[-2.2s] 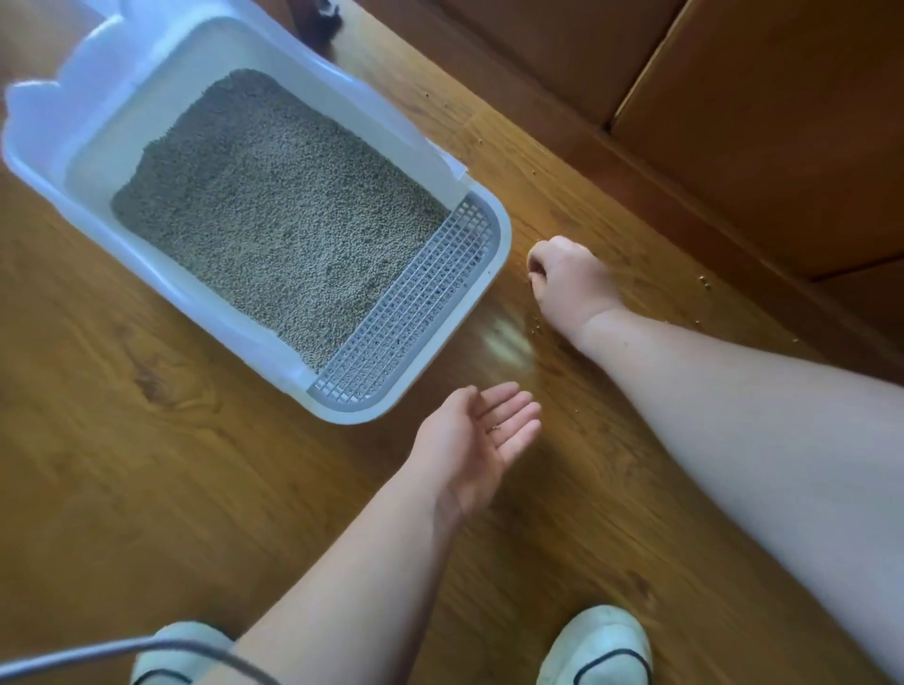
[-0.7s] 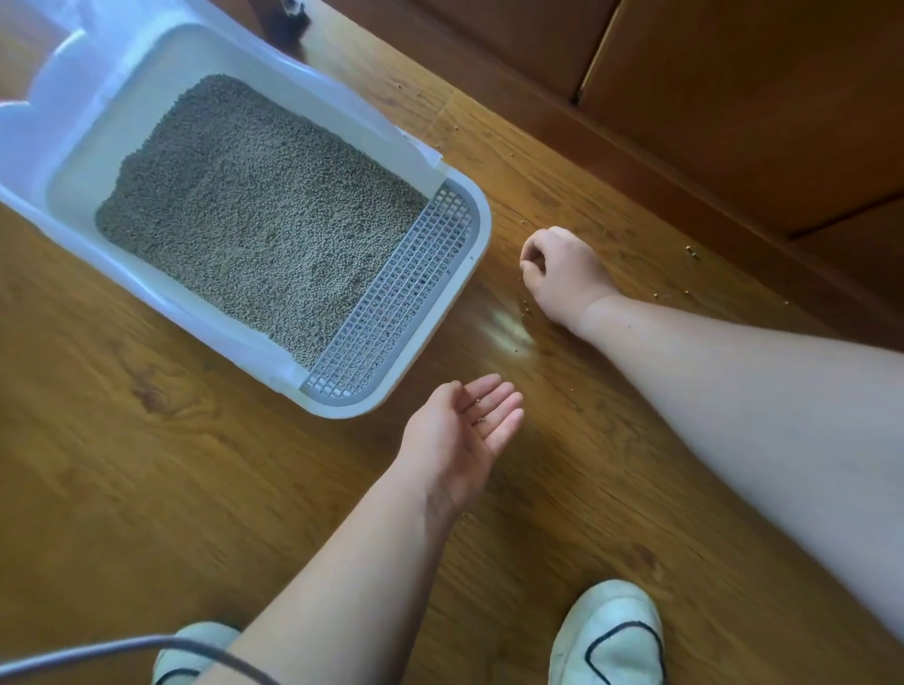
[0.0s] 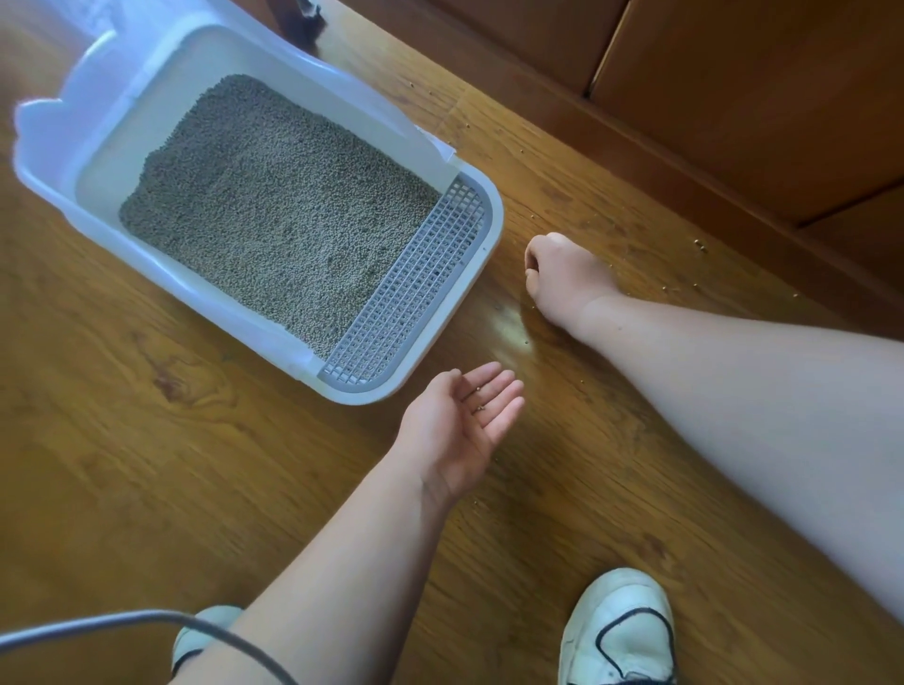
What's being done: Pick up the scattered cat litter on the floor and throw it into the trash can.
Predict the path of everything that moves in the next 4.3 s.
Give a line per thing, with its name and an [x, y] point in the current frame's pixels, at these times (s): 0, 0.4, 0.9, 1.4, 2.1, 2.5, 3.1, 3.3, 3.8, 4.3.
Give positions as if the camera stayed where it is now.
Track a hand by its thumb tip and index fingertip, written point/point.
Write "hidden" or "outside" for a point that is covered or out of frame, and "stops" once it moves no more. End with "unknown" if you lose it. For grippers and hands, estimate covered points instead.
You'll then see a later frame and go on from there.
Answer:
bunch of gray cat litter granules: [479, 398] [499, 393] [494, 395] [494, 394] [496, 397] [493, 400] [494, 397] [492, 402] [537, 395] [542, 392]
left hand: [462, 379]/[504, 376] [480, 372]/[524, 369] [481, 375]/[519, 372] [480, 378]/[519, 375] [484, 382]/[520, 376] [478, 381]/[518, 378] [477, 381]/[518, 379] [476, 385]/[517, 383] [521, 373]/[560, 375] [528, 372]/[567, 372]
right hand: [536, 262]/[535, 271] [521, 362]/[519, 364] [559, 296]/[550, 298] [540, 292]/[534, 295] [543, 296]/[537, 300] [533, 294]/[529, 302] [535, 298]/[533, 306] [534, 306]/[531, 307] [578, 354]/[562, 355] [610, 306]/[611, 313]

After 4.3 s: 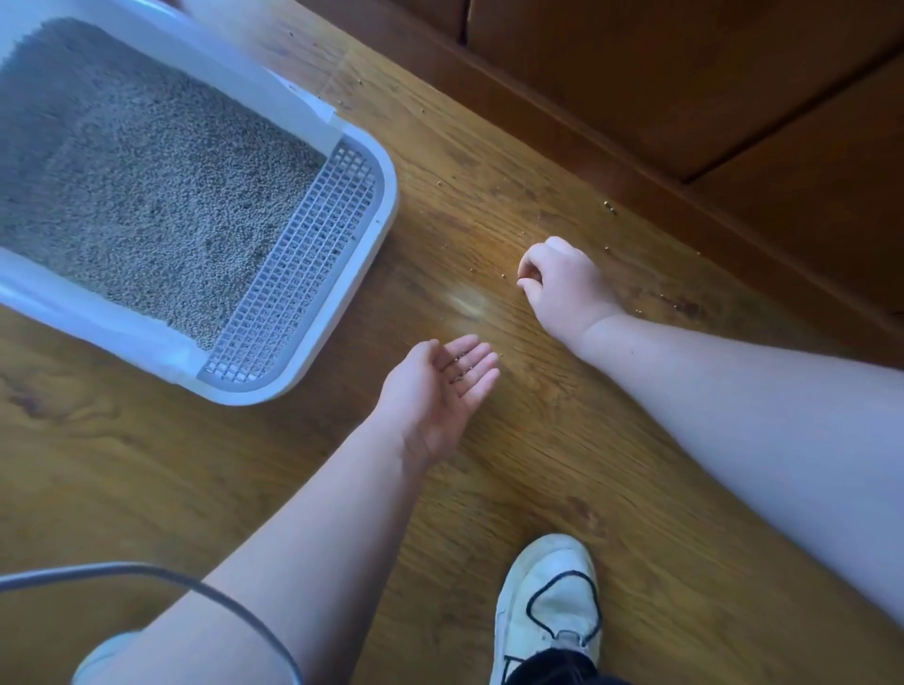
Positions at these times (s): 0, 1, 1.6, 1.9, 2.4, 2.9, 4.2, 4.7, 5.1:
bunch of gray cat litter granules: [458, 370] [448, 370] [434, 370] [442, 376] [479, 393] [478, 399] [467, 400] [467, 406] [468, 410]
left hand: [441, 351]/[482, 348] [428, 352]/[470, 349] [414, 354]/[454, 350] [436, 356]/[465, 349] [469, 374]/[504, 376] [465, 375]/[504, 379] [456, 379]/[492, 379] [473, 389]/[502, 392] [460, 388]/[496, 392]
right hand: [524, 275]/[525, 283] [490, 271]/[494, 278] [476, 263]/[477, 266] [448, 332]/[453, 333] [590, 335]/[574, 337] [561, 304]/[559, 308] [556, 317]/[555, 325] [485, 408]/[476, 411] [574, 328]/[572, 325]

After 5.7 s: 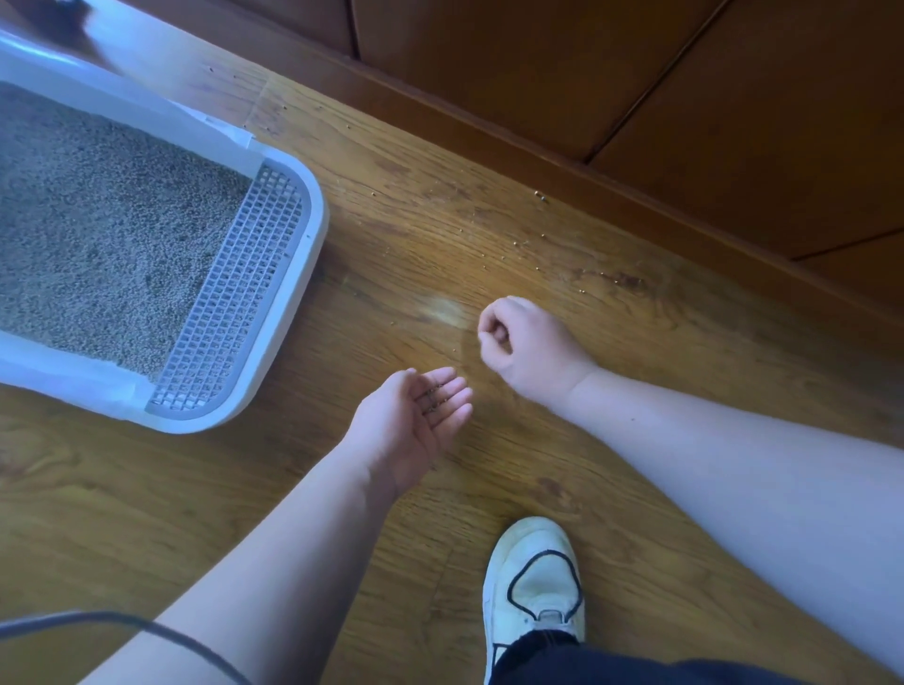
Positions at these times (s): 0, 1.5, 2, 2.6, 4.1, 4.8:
bunch of gray cat litter granules: [429, 401] [474, 373] [436, 356] [415, 362] [429, 366] [446, 300]
left hand: [417, 377]/[453, 380] [461, 349]/[498, 355] [421, 332]/[460, 335] [401, 341]/[440, 341] [412, 343]/[451, 345] [429, 280]/[469, 280]
right hand: [487, 335]/[485, 338] [561, 295]/[560, 301] [545, 260]/[544, 255] [537, 251]/[532, 259] [471, 313]/[455, 316] [551, 228]/[542, 236]

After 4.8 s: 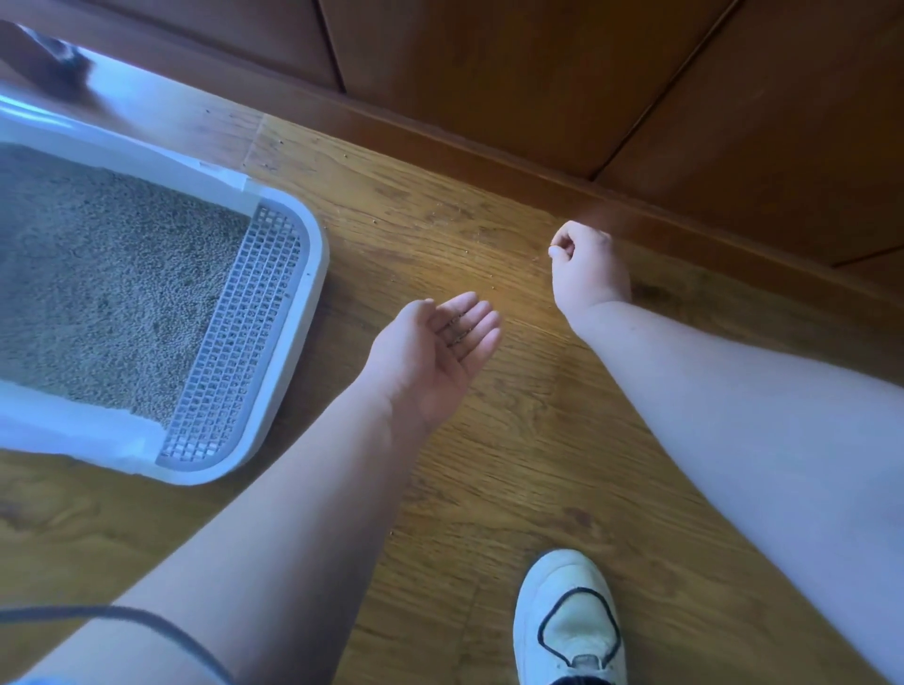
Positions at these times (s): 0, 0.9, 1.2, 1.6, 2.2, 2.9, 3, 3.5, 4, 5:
bunch of gray cat litter granules: [455, 331] [420, 366] [439, 368] [526, 371] [510, 374] [493, 385] [482, 382] [426, 387] [394, 395] [370, 405]
left hand: [437, 311]/[478, 307] [399, 343]/[442, 335] [421, 347]/[463, 341] [514, 344]/[560, 345] [495, 348]/[537, 351] [477, 358]/[520, 359] [465, 355]/[508, 357] [409, 365]/[450, 360] [373, 373]/[416, 366] [344, 383]/[390, 375]
right hand: [562, 244]/[553, 253] [501, 281]/[501, 291] [497, 284]/[498, 286] [572, 351]/[555, 341] [641, 295]/[637, 291] [633, 282]/[625, 292] [627, 281]/[621, 290] [535, 306]/[537, 310] [495, 267]/[484, 268] [380, 210]/[379, 223]

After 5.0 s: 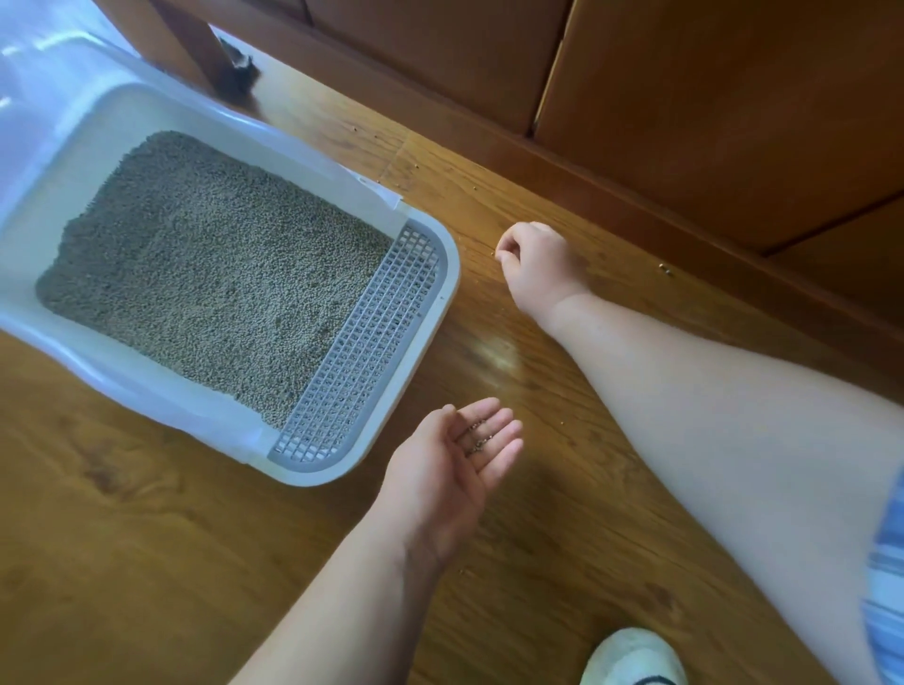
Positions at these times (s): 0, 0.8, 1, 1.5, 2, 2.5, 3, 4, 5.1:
bunch of gray cat litter granules: [477, 438] [469, 444] [486, 442] [523, 450] [508, 451] [539, 451] [575, 448] stops
left hand: [454, 411]/[501, 411] [446, 419]/[492, 416] [467, 417]/[510, 411] [510, 425]/[553, 426] [486, 428]/[530, 429] [521, 425]/[564, 426] [560, 422]/[600, 429] [573, 420]/[613, 427] [563, 418]/[604, 428]
right hand: [505, 246]/[501, 257] [497, 259]/[497, 267] [506, 354]/[502, 361] [638, 349]/[629, 351] [611, 327]/[607, 337] [573, 418]/[564, 427] [734, 385]/[720, 385] [765, 352]/[745, 357] [745, 366]/[721, 365]

